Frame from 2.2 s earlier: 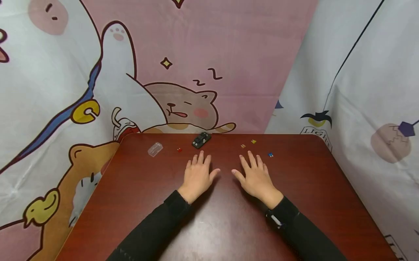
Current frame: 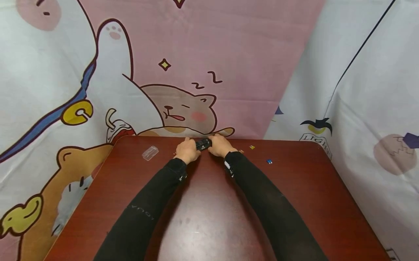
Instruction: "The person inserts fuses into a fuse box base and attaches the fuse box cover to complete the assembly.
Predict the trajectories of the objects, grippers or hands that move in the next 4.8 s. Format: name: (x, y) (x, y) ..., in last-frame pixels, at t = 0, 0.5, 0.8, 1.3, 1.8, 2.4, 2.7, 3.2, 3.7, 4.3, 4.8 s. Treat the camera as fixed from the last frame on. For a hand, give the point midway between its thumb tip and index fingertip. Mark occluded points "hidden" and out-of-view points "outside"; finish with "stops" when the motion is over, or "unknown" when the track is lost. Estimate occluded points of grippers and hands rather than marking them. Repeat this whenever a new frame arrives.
black fuse box base: (202, 144) (204, 147) (210, 151) (220, 173) (222, 180) stops
left hand: (195, 150) (197, 151) (202, 153) (212, 176) (213, 183) stops
right hand: (207, 143) (208, 147) (214, 151) (225, 175) (227, 183) (228, 183) (229, 182) (229, 184) (229, 183) (234, 178) (262, 155)

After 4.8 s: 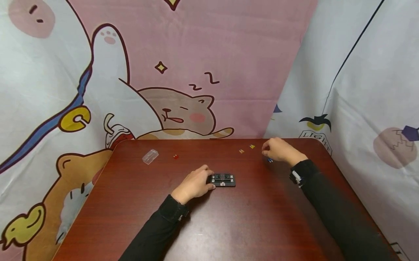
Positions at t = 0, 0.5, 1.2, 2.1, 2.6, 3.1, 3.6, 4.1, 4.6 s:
blue blade fuse: (270, 160) (269, 159) (268, 159) (267, 159) (258, 158) (240, 163) (229, 170) (226, 174) (226, 174)
right hand: (262, 154) (269, 158) (269, 159) (270, 160) (260, 159) (243, 166) (230, 172) (227, 176) (226, 176)

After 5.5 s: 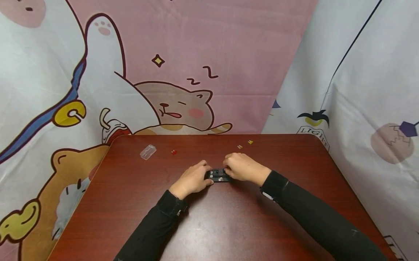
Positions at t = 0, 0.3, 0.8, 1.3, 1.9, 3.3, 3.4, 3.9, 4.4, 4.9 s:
right hand: (224, 171) (223, 171) (224, 172) (224, 172) (233, 165) (251, 143) stops

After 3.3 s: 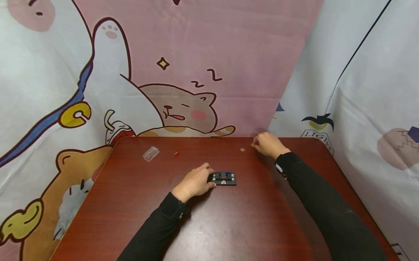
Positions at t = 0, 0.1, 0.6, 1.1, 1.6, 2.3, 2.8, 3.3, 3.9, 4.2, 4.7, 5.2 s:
yellow blade fuse: (253, 145) (253, 145) (253, 146) (253, 145) (254, 146) (253, 145) (253, 148) (245, 149) (233, 162) (230, 170) (228, 174) (227, 174)
right hand: (255, 146) (254, 146) (255, 146) (255, 147) (255, 148) (255, 145) (255, 148) (245, 152) (234, 164) (231, 172) (229, 176) (229, 177)

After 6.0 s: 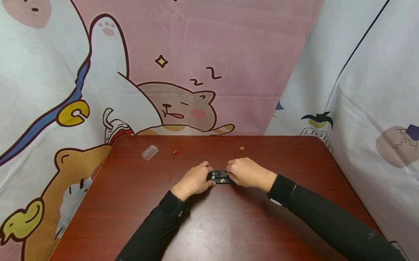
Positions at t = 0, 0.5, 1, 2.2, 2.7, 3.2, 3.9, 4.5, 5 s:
right hand: (228, 176) (228, 176) (228, 177) (228, 178) (231, 174) (231, 172) (246, 151) (244, 150) (242, 150)

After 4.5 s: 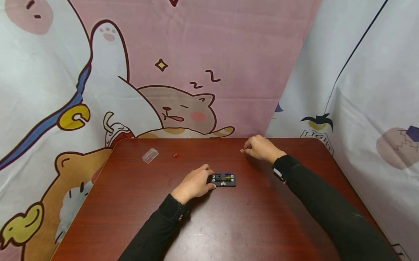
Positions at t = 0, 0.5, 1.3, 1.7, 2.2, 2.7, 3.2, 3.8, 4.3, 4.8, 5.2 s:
orange blade fuse: (242, 151) (242, 151) (242, 151) (242, 151) (243, 149) (242, 151) (239, 151) (226, 162) (219, 170) stops
right hand: (244, 152) (242, 152) (243, 153) (243, 152) (244, 151) (243, 150) (240, 151) (226, 164) (219, 173) stops

